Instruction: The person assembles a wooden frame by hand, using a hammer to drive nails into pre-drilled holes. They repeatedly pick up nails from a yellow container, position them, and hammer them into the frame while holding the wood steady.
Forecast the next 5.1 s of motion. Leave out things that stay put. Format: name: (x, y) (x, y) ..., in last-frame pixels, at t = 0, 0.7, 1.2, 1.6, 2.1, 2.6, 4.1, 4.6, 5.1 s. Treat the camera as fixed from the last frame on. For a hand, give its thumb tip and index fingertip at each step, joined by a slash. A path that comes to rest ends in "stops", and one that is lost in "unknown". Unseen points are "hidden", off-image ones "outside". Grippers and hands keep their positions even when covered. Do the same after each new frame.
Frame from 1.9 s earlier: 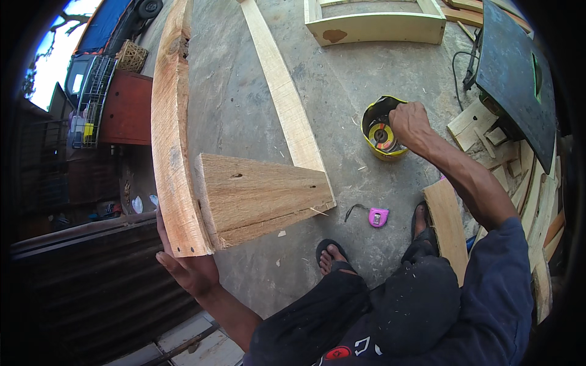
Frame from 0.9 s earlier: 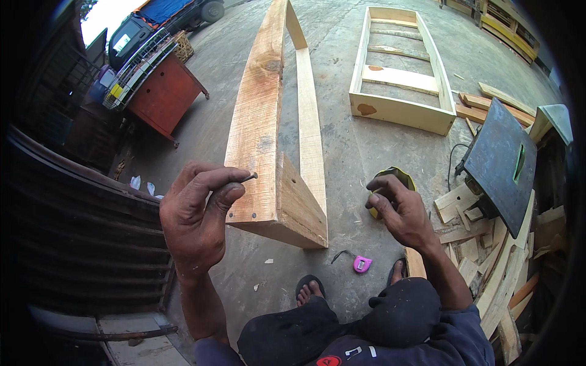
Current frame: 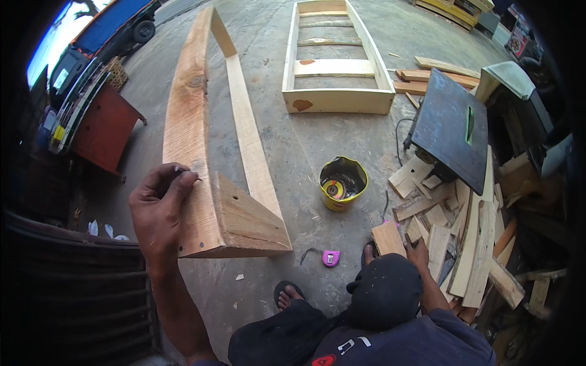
claw hammer with wooden handle: hidden hidden (405, 297) (405, 297) (392, 244) (299, 154) (297, 191) (190, 155) (32, 164)
wide tan wooden plank: (389, 242) (389, 242) (389, 242) (452, 225) (454, 239) stops
narrow pale wooden plank: (438, 250) (433, 260) (473, 234) stops
steel nail: (189, 174) (169, 178) (166, 180) (175, 179) (189, 172) (189, 168) (200, 177) stops
left hand: (189, 173)/(188, 171) (152, 172)/(156, 168) (154, 184)/(152, 173) (158, 177)/(160, 174) (195, 173)/(190, 167) (200, 168)/(195, 159) (174, 199)/(201, 173) (178, 198)/(205, 166) (186, 196)/(215, 166)
right hand: (407, 246)/(416, 241) (425, 262)/(435, 253) (433, 256)/(446, 246) (445, 254)/(454, 246) (400, 270)/(403, 257) (347, 186)/(323, 135) (309, 202)/(304, 195) (308, 159)/(292, 116) (252, 89)/(240, 52)

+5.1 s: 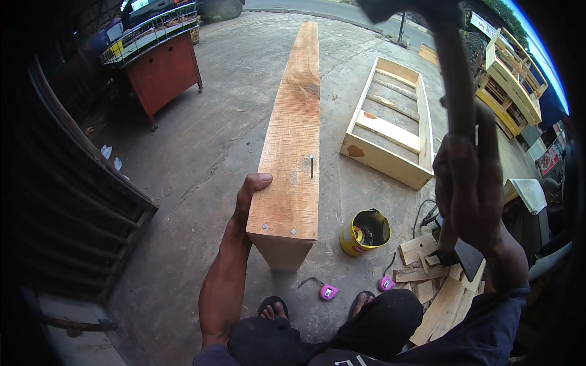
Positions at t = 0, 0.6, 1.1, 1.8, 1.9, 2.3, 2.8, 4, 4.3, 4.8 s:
claw hammer with wooden handle: (455, 96) (499, 81) (463, 58) (500, 119) (424, 163) (453, 142) (451, 170) (381, 212) (352, 292) (364, 294)
left hand: (267, 177)/(291, 167) (264, 178)/(289, 165) (261, 178)/(284, 167) (256, 179)/(277, 166) (254, 179)/(279, 165) (251, 180)/(274, 164) (251, 179)/(271, 164) (260, 184)/(280, 170) (251, 175)/(269, 173) (244, 198)/(256, 184)
right hand: (458, 153)/(439, 121) (481, 92)/(462, 58) (406, 134)/(399, 110) (406, 146)/(408, 135) (385, 187)/(395, 176) (395, 179)/(401, 168) (395, 173)/(397, 167) (382, 236)/(385, 228) (353, 296)/(356, 298) (359, 236)/(361, 235)

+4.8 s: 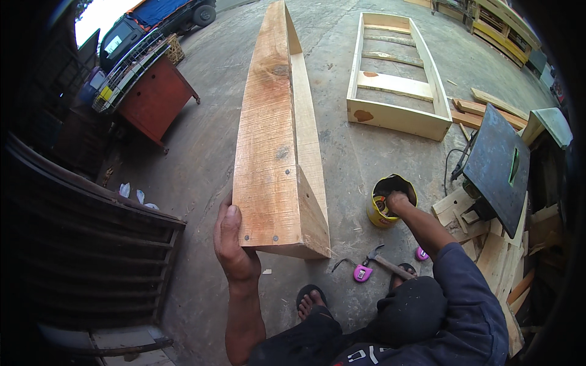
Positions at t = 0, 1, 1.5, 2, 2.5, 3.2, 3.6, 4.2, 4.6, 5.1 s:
claw hammer with wooden handle: (392, 267) (392, 267) (392, 267) (392, 267) (392, 267) (392, 267) (392, 267) (392, 267) (389, 263) (415, 183)
dark steel nail: hidden hidden hidden (356, 211) (314, 250) hidden hidden hidden hidden hidden
steel nail: hidden hidden hidden hidden hidden hidden hidden (386, 227) (266, 177) (290, 182)
left hand: (227, 207)/(244, 187) (257, 261)/(255, 244) (258, 261)/(257, 248) (324, 268)/(311, 245) (309, 255)/(305, 241) (382, 224)/(381, 206) (373, 256)/(375, 239) (383, 250)/(384, 223) (282, 191)/(273, 179) (297, 192)/(288, 180)
right hand: (389, 204)/(391, 202) (393, 197)/(394, 196) (397, 197)/(397, 195) (368, 202)/(365, 196) (331, 257)/(321, 237) (391, 199)/(393, 198) (394, 199)/(395, 197) (394, 227)/(389, 221) (390, 274)/(395, 262) (428, 219)/(423, 173)

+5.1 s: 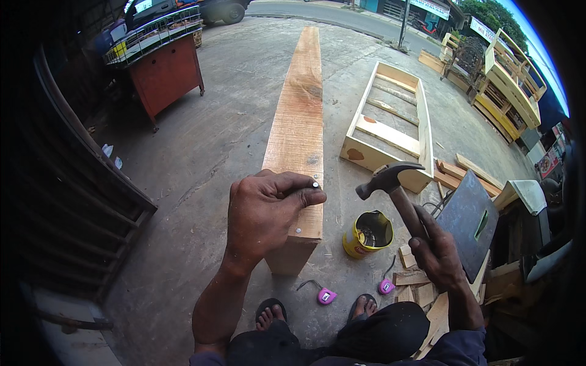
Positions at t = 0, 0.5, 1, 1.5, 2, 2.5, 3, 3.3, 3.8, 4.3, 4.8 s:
long wooden frame with thick end block: (298, 151) (298, 151) (298, 151) (298, 151) (298, 151) (298, 151) (298, 151) (298, 151) (284, 160) (316, 127) (325, 125)
claw hammer with wooden handle: (407, 212) (444, 172) (391, 195) (533, 214) (384, 202) (383, 202) (447, 151) (370, 238) (373, 289) stops
yellow nail container: (368, 235) (368, 235) (368, 235) (368, 235) (368, 235) (368, 235) (368, 235) (368, 235) (368, 235) (368, 235) (392, 252)
steel nail: (315, 186) (320, 190) (318, 198) stops
left hand: (319, 196)/(311, 184) (322, 198)/(320, 185) (266, 186)/(273, 143) (263, 184)/(262, 141) (262, 184)/(260, 137) (265, 185)/(262, 139) (259, 187)/(256, 139) (244, 178)/(232, 148) (247, 229)/(250, 215) (300, 168)/(301, 157) (320, 126)/(323, 127)
right hand: (411, 245)/(413, 207) (433, 225)/(436, 169) (430, 231)/(431, 172) (498, 209)/(491, 155) (421, 239)/(418, 196) (421, 243)/(413, 198) (405, 222)/(406, 175) (376, 260)/(375, 241) (370, 257)/(371, 252) (361, 246)/(363, 243) (387, 257)/(388, 257)

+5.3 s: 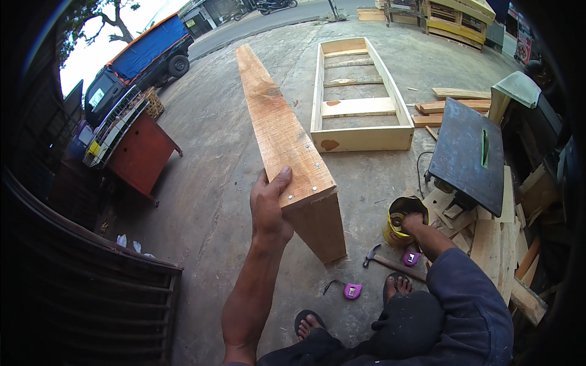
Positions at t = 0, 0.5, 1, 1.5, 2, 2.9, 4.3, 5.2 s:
long wooden frame with thick end block: (288, 151) (282, 144) (282, 144) (282, 144) (282, 144) (282, 144) (276, 177) (366, 181)
steel nail: hidden hidden hidden hidden hidden hidden (275, 185) (432, 264)
left hand: (284, 167)/(287, 160) (250, 174)/(239, 167) (355, 258)/(356, 252) (367, 279)/(367, 273) (365, 278)/(365, 268) (367, 249)/(366, 254) (219, 284)/(209, 271) (292, 311)/(309, 301)
right hand: (405, 225)/(407, 222) (414, 216)/(413, 212) (415, 219)/(413, 217) (402, 219)/(403, 218) (413, 220)/(415, 220) (375, 200)/(376, 200) (284, 186)/(293, 185) (428, 286)/(433, 269)

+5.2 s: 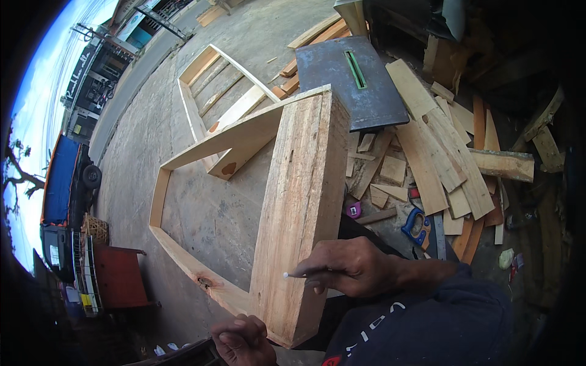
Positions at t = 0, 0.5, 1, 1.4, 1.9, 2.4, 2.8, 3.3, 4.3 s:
long wooden frame with thick end block: (247, 201) (247, 201) (247, 201) (247, 201) (247, 201) (247, 201) (256, 191) (263, 193) (262, 191)
claw hammer with wooden handle: (375, 217) (350, 233) (390, 199) (425, 165) (413, 180) (420, 176) (444, 165) (428, 182) (385, 185)
steel nail: (287, 274) (307, 191) (357, 138) (363, 137) (360, 139) (367, 139) (367, 139) (367, 139) hidden
left hand: (232, 341)/(247, 327) (317, 213)/(313, 196) (351, 150)/(340, 143) (352, 149)/(345, 140) (351, 152)/(342, 142) (326, 164)/(279, 127) (328, 244)/(274, 203) (340, 234)/(285, 194) (338, 222)/(296, 191)
right hand: (312, 282)/(298, 273) (360, 217)/(357, 212) (361, 236)/(364, 229) (427, 195)/(425, 182) (414, 211)/(410, 193) (438, 208)/(435, 194) (453, 205)/(451, 192) (434, 210)/(431, 200) (422, 201)/(414, 196)

